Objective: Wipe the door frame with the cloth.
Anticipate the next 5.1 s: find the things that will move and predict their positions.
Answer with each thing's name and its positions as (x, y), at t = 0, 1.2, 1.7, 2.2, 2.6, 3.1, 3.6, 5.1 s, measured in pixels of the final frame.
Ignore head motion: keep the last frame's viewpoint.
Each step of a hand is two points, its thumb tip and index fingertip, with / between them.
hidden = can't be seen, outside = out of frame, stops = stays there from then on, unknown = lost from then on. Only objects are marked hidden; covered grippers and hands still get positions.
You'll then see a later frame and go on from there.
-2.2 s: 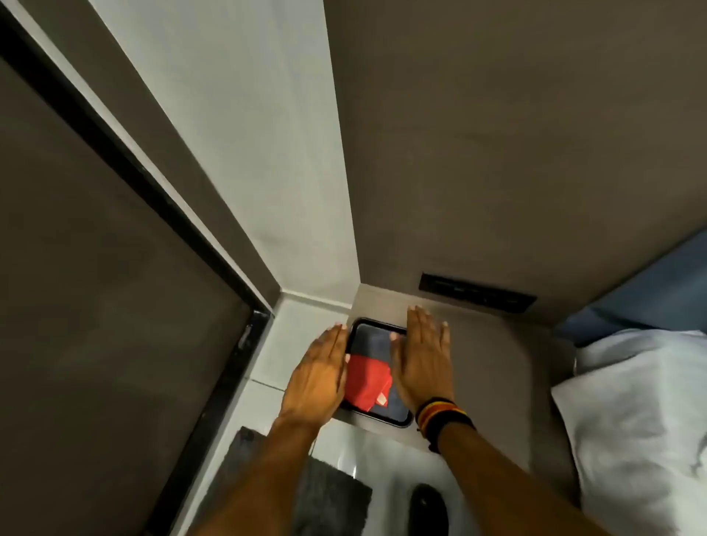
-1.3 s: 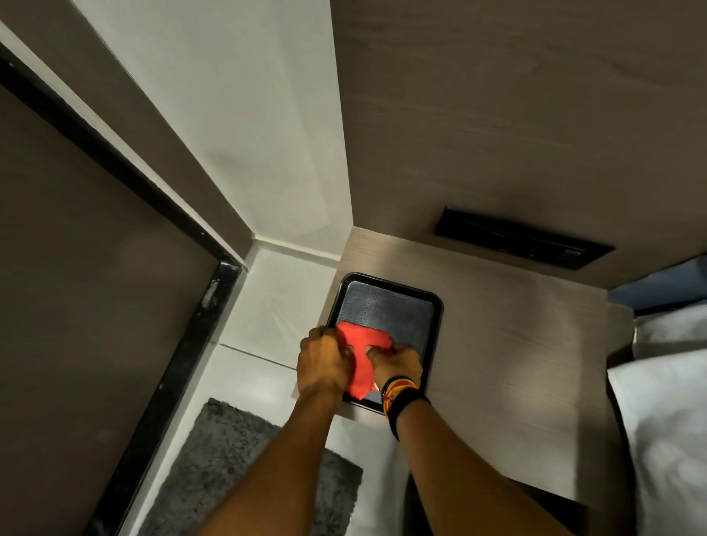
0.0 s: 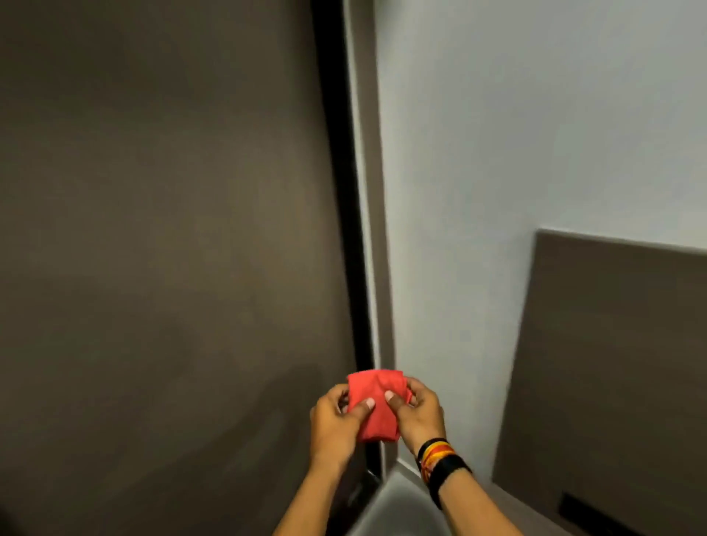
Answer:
red cloth: (378, 403) hidden hidden hidden outside outside outside outside

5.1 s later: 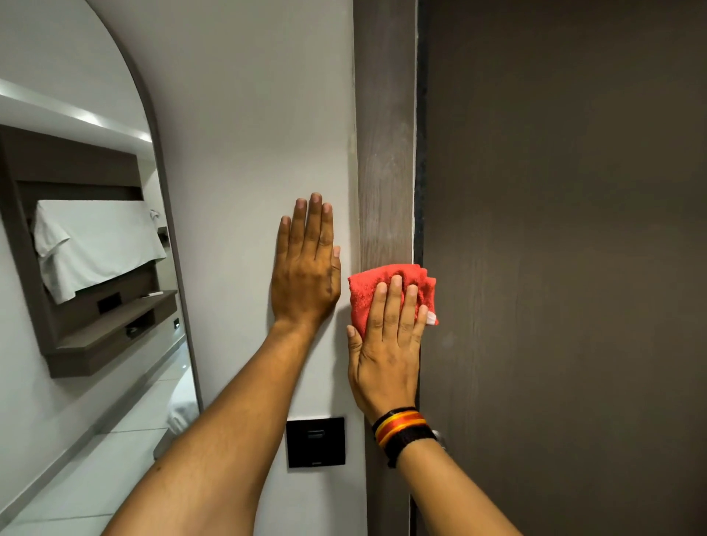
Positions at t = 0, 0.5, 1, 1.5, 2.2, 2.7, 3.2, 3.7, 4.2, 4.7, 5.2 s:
red cloth: (392, 301) (392, 281) (392, 193) (392, 165) (390, 114) (391, 157) outside (390, 227) (389, 322) (391, 263) (394, 262)
left hand: (329, 244)/(318, 203) (329, 243)/(318, 203) (330, 244)/(317, 205) (328, 242)/(317, 205) (330, 243)/(317, 204) (327, 242)/(318, 202) (327, 229)/(317, 190) (332, 231)/(317, 191) (329, 234)/(317, 192) (330, 235)/(318, 194) (360, 245)/(348, 230)
right hand: (355, 324)/(386, 286) (356, 305)/(388, 268) (352, 217)/(389, 180) (352, 189)/(389, 149) (351, 146)/(386, 99) (351, 184)/(385, 139) (349, 30)/outside (354, 258)/(384, 215) (355, 348)/(383, 308) (375, 278)/(385, 240) (377, 266)/(423, 244)

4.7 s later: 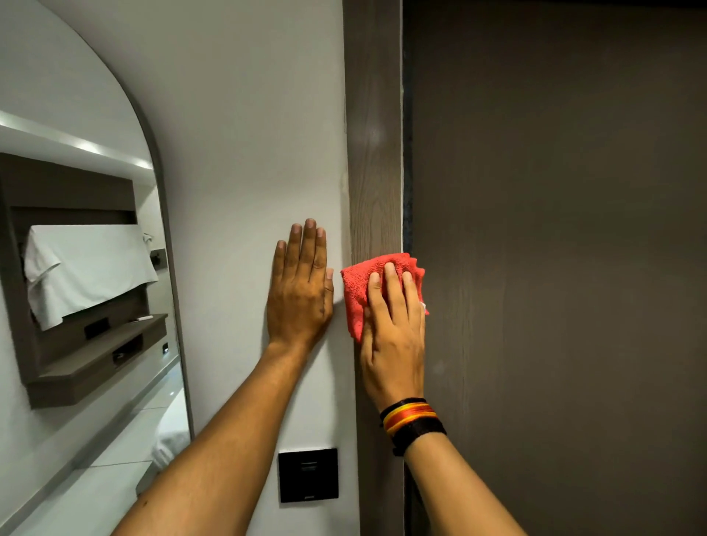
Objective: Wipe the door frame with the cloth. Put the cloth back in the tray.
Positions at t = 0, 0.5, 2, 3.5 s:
red cloth: (382, 295) (385, 295) outside outside
left hand: (324, 268)/(313, 230) (353, 279)/(341, 264) outside outside
right hand: (367, 310)/(377, 273) (368, 298)/(412, 276) outside outside

